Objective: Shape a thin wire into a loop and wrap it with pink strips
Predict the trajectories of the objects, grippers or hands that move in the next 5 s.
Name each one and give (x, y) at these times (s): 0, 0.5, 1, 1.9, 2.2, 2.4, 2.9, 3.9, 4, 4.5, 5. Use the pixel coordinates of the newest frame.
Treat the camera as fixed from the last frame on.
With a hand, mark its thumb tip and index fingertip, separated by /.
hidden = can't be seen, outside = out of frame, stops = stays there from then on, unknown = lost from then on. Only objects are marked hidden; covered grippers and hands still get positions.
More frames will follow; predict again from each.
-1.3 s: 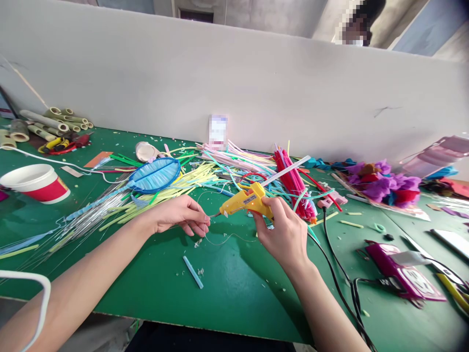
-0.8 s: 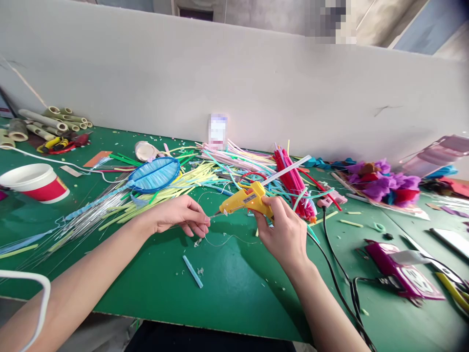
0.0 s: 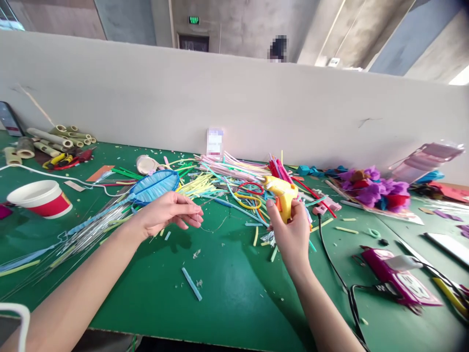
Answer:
yellow hot glue gun: (283, 193) (248, 203) (246, 200) (246, 199) (246, 199) (247, 199) (259, 197) stops
thin looped wire with stem: (208, 206) (231, 185) (230, 187) (231, 187) (231, 188) (230, 187) (231, 187) (232, 190) (232, 190) (232, 191) (235, 194)
left hand: (203, 210)/(201, 216) (221, 186)/(220, 193) (222, 191)/(221, 198) (225, 194)/(225, 199) (225, 193)/(226, 199) (223, 192)/(224, 199) (222, 192)/(224, 199) (226, 196)/(227, 202) (227, 196)/(228, 202) (226, 196)/(228, 202) (230, 201)/(231, 207)
right hand: (267, 202)/(279, 205) (244, 207)/(242, 218) (241, 211)/(242, 220) (242, 211)/(242, 217) (242, 210)/(243, 219) (242, 211)/(244, 219) (250, 208)/(259, 212) (248, 209)/(253, 219) stops

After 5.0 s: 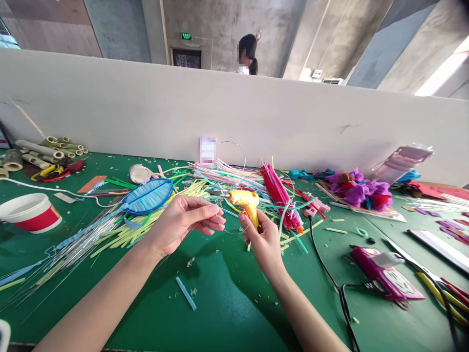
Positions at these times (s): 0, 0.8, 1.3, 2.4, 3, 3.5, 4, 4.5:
yellow hot glue gun: (246, 200) (304, 188) (252, 196) (241, 200) (241, 201) (242, 199) (255, 174) (299, 171)
thin looped wire with stem: (224, 200) (203, 196) (218, 223) (215, 224) (216, 223) (214, 222) (217, 215) (219, 213)
left hand: (220, 207)/(221, 213) (189, 210)/(201, 203) (199, 228)/(207, 220) (200, 229)/(208, 222) (199, 228)/(211, 222) (199, 227)/(207, 221) (204, 214)/(209, 220) (215, 219)/(214, 228)
right hand: (240, 214)/(245, 223) (292, 197)/(298, 212) (259, 207)/(267, 196) (254, 208)/(257, 199) (258, 207)/(257, 200) (254, 208)/(258, 200) (249, 186)/(263, 191) (282, 184)/(298, 195)

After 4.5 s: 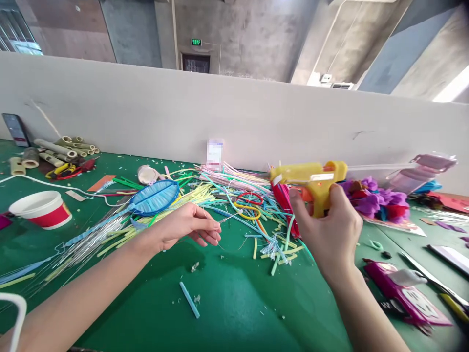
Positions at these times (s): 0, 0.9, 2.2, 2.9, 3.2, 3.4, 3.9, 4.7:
yellow hot glue gun: (314, 179) (246, 206) (263, 195) (246, 224) (236, 227) stops
thin looped wire with stem: (226, 218) (224, 226) (225, 222) (217, 209) (222, 214) (227, 219) (228, 227) (229, 230)
left hand: (222, 225)/(221, 234) (225, 231)/(222, 239) (223, 231)/(222, 237) (214, 215)/(215, 223) (218, 223)/(220, 232) (221, 229)/(223, 238) (225, 233)/(227, 243) (227, 236)/(228, 246)
right hand: (294, 192)/(311, 204) (261, 215)/(262, 204) (269, 206)/(275, 202) (247, 231)/(255, 240) (241, 218)/(243, 227) (236, 225)/(228, 221) (231, 231)/(227, 230) (230, 234)/(228, 233)

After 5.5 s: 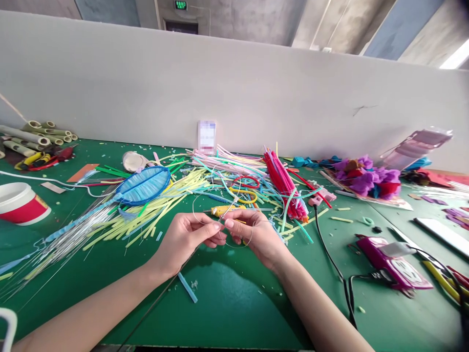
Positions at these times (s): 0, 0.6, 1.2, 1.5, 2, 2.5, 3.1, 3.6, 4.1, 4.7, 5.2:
thin looped wire with stem: (224, 217) (220, 216) (217, 210) (218, 210) (219, 213) (219, 215) (219, 213) (219, 216) (220, 219) (222, 221) (223, 222)
left hand: (223, 224)/(224, 232) (219, 219)/(220, 229) (216, 215)/(217, 224) (216, 216)/(217, 225) (216, 220)/(219, 228) (217, 222)/(220, 231) (215, 222)/(218, 229) (217, 224)/(219, 233) (219, 225)/(221, 234) (221, 227)/(222, 235) (223, 228)/(224, 237)
right hand: (225, 221)/(223, 221) (219, 226)/(219, 224) (219, 225)/(223, 233) (225, 215)/(234, 237) (229, 211)/(238, 237) (221, 221)/(223, 219) (233, 217)/(258, 238) (223, 223)/(222, 219) (224, 223)/(221, 218) (223, 224)/(223, 222) (223, 223)/(224, 224)

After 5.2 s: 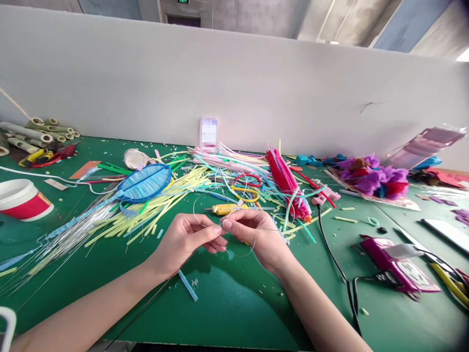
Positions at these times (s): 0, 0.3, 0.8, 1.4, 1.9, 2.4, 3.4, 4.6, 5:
thin looped wire with stem: (224, 221) (224, 222) (222, 218) (225, 232) (208, 191) (215, 198) (211, 196) (234, 221) (231, 217)
left hand: (223, 227)/(225, 236) (224, 229)/(224, 237) (220, 224)/(222, 234) (224, 239)/(224, 251) (205, 200)/(207, 206) (210, 205)/(215, 207) (211, 200)/(213, 204) (236, 222)/(235, 235) (232, 218)/(232, 229)
right hand: (224, 222)/(225, 223) (225, 224)/(226, 223) (225, 230)/(223, 217) (224, 232)/(227, 229) (252, 196)/(246, 192) (220, 195)/(212, 195) (227, 216)/(231, 194) (236, 212)/(235, 215) (236, 214)/(233, 206)

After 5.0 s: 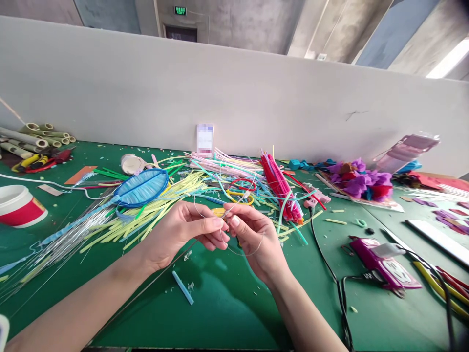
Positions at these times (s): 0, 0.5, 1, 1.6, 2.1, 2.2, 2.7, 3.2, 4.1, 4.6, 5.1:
thin looped wire with stem: (225, 219) (228, 223) (230, 224) (234, 235) (219, 203) (216, 197) (223, 199) (228, 200) (223, 225) (222, 204) (221, 200)
left hand: (226, 221)/(226, 231) (231, 226)/(232, 238) (230, 228)/(231, 238) (233, 239)/(234, 252) (220, 208)/(227, 215) (211, 197)/(223, 202) (224, 208)/(227, 208) (226, 215)/(227, 221) (223, 230)/(221, 246) (216, 221)/(214, 235) (218, 216)/(220, 226)
right hand: (230, 216)/(228, 209) (228, 220)/(231, 223) (235, 221)/(229, 221) (237, 231)/(236, 234) (232, 212)/(222, 202) (233, 211)/(225, 203) (234, 211)/(227, 208) (255, 199)/(248, 189) (232, 229)/(224, 229) (293, 203)/(289, 217) (259, 214)/(252, 211)

